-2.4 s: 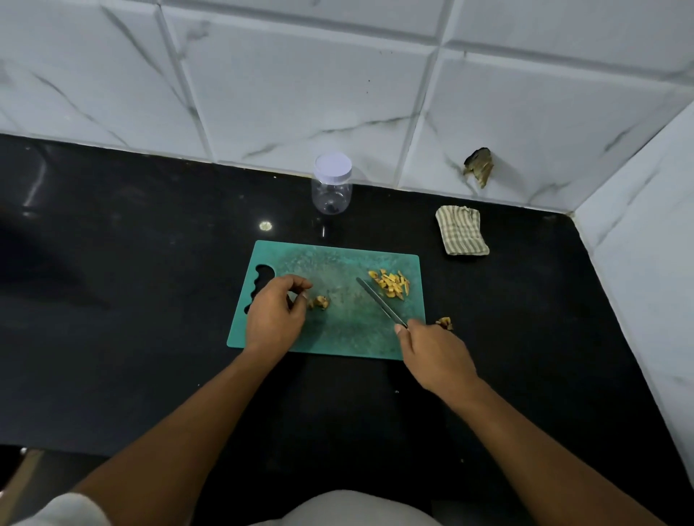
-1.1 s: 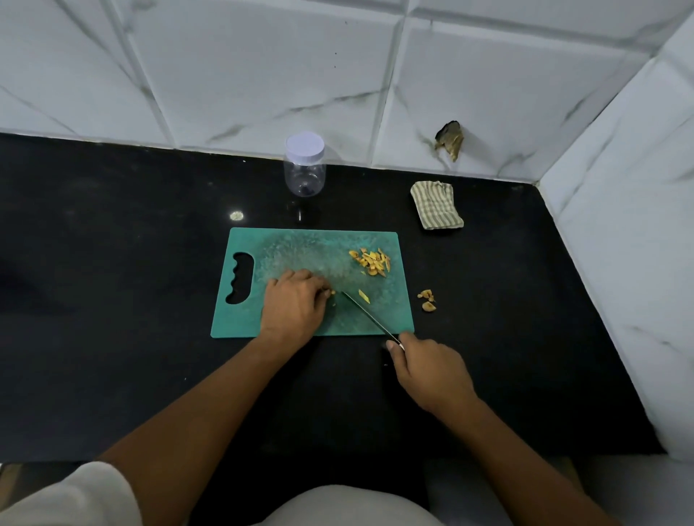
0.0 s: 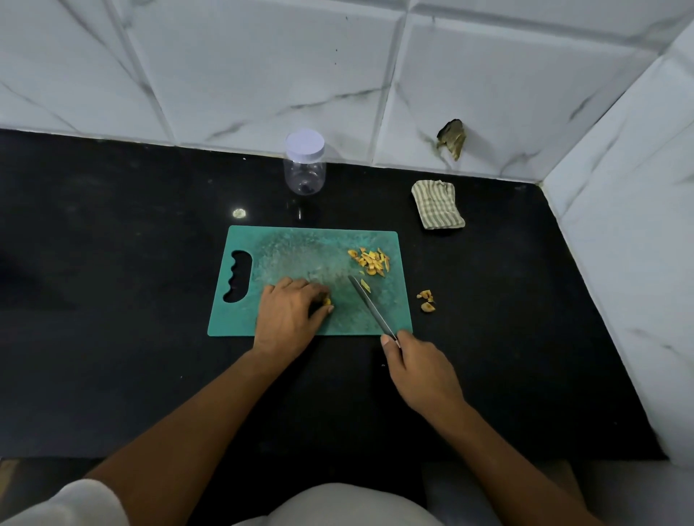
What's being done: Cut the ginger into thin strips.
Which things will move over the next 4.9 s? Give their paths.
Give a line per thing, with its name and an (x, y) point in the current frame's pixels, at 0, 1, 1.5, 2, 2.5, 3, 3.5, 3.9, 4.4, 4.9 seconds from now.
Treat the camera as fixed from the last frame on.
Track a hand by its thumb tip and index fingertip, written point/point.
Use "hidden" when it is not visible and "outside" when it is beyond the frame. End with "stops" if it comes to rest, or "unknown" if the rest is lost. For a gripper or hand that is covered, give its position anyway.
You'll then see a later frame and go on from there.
black-handled kitchen knife: (389, 332) (361, 336) (360, 336) (359, 335) (356, 334) (358, 328) (355, 333) (352, 333) (356, 329) (353, 334)
left hand: (330, 303)/(324, 290) (320, 315)/(324, 301) (322, 314)/(322, 303) stops
right hand: (385, 334)/(396, 358) (356, 338)/(365, 356) (355, 339)/(365, 356) (356, 339)/(364, 352) (353, 336)/(363, 347) (354, 327)/(363, 347) (351, 335)/(361, 353) (349, 337)/(360, 347) (352, 329)/(361, 346) (349, 336)/(360, 348)

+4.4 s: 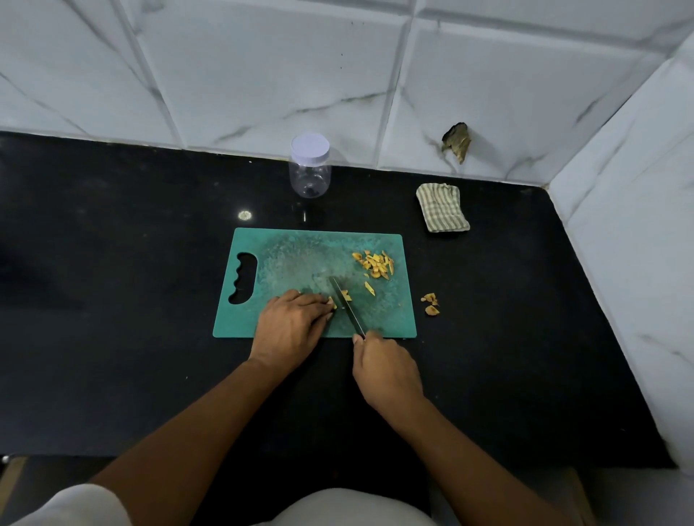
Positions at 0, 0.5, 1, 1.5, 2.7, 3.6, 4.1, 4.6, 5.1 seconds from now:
black-handled kitchen knife: (360, 332) (356, 336) (356, 336) (358, 332) (354, 335) (354, 338) (353, 339) (358, 333) (361, 347)
left hand: (327, 312)/(328, 305) (326, 312)/(328, 305) (325, 316)/(328, 306) (325, 316)/(328, 305) (324, 318)/(328, 305) (321, 323)/(326, 305) (319, 323)/(326, 305) (320, 321)/(326, 305) (315, 320)/(317, 316)
right hand: (356, 332)/(365, 349) (352, 338)/(364, 351) (352, 340)/(363, 351) (354, 331)/(363, 347) (351, 334)/(361, 347) (347, 339)/(359, 356) (347, 339)/(359, 351) (352, 333)/(360, 353) (357, 348)/(373, 354)

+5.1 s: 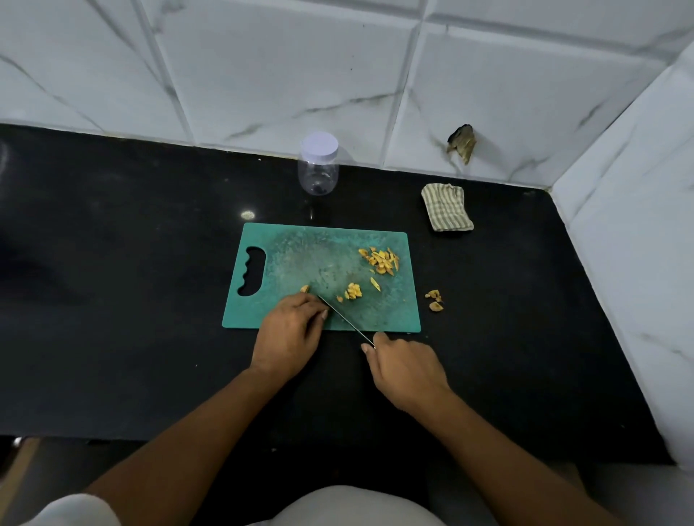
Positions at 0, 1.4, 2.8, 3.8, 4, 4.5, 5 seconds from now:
black-handled kitchen knife: (367, 339) (380, 329) (368, 331) (360, 336) stops
small ginger piece: (305, 289) (314, 295) hidden (327, 297) stops
left hand: (322, 313)/(324, 309) (314, 298)/(312, 293) (331, 306)/(329, 298) (329, 296)/(326, 295) stops
right hand: (363, 340)/(378, 347) (374, 328)/(387, 338) (360, 332)/(371, 357) (354, 336)/(361, 352) stops

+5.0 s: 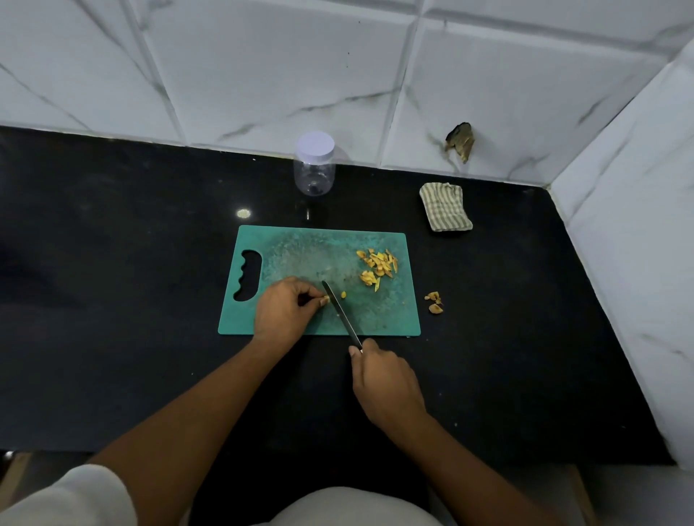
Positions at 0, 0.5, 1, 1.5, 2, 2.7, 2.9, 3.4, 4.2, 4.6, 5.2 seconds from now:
left hand: (325, 299)/(324, 297) (324, 299)/(324, 296) (326, 300)/(323, 299) (323, 301)/(320, 298) (323, 300)/(321, 299) (320, 301)/(320, 299) (322, 301)/(321, 300) (321, 301)/(321, 299) (320, 301)/(320, 299) (321, 300)/(319, 299) (304, 293)/(308, 287)

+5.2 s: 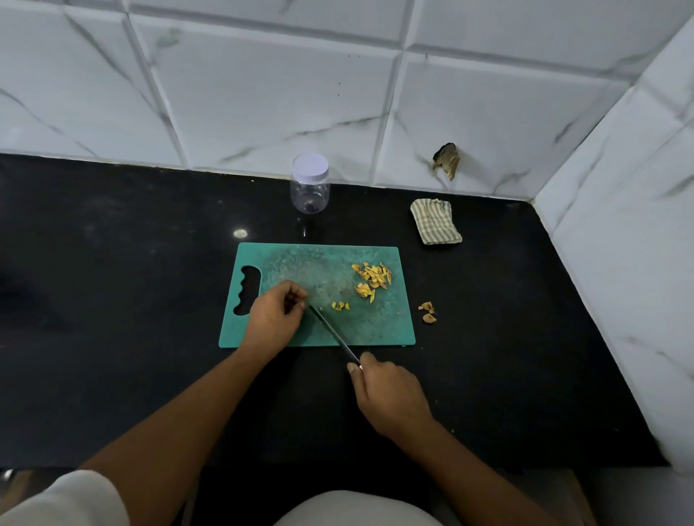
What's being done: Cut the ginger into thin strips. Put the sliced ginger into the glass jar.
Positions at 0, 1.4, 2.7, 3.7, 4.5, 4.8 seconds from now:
black-handled kitchen knife: (352, 357) (338, 332) (371, 332) (457, 330) stops
left hand: (302, 305)/(305, 300) (313, 304)/(310, 312) (305, 292)/(299, 305) (319, 299)/(314, 305) (321, 270)/(319, 267) (307, 230)/(302, 225)
right hand: (350, 360)/(361, 374) (331, 334)/(335, 360) (364, 334)/(370, 355) (453, 328)/(464, 316) (387, 263)/(392, 252) (351, 225)/(358, 215)

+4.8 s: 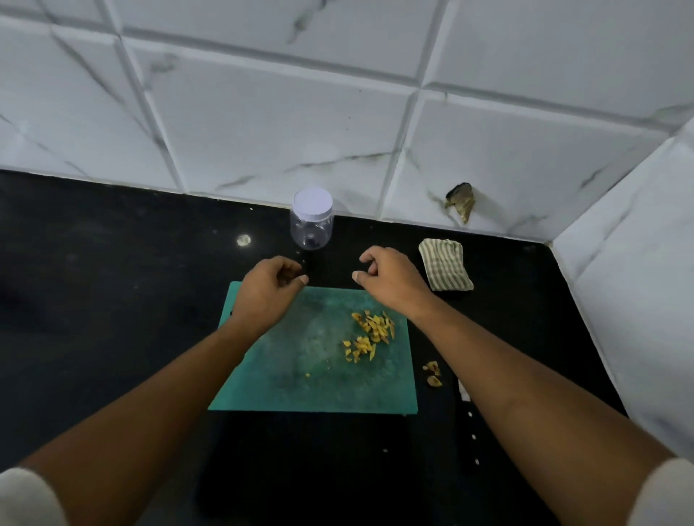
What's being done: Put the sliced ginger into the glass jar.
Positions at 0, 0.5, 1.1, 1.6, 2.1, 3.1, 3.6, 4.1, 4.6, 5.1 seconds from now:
clear jar: (311, 229) (307, 230) (316, 225) (345, 265) (329, 279) (270, 277) (278, 272) (287, 289) (271, 313) (279, 316)
lavender jar lid: (312, 203) (309, 203) (348, 214) (385, 265) (368, 277) (356, 260) (349, 264) stops
pile of sliced ginger: (370, 334) (370, 334) (370, 334) (370, 334) (370, 334) (370, 334) (370, 334) (354, 343) (344, 347) (352, 343)
left hand: (305, 277)/(300, 270) (291, 244)/(292, 212) (290, 199)/(326, 222) (326, 240)/(363, 268) (313, 254)/(346, 283) (234, 257)/(262, 283) (245, 251)/(273, 274) (254, 269)/(282, 292) (235, 297)/(269, 319) (247, 301)/(272, 320)
right hand: (353, 273)/(361, 260) (298, 218)/(306, 178) (322, 206)/(345, 198) (364, 304)/(366, 230) (352, 270)/(373, 255) (343, 277)/(361, 247) (355, 275)/(361, 268) (373, 332)/(359, 330) (348, 344)/(345, 334) (363, 365)/(364, 339)

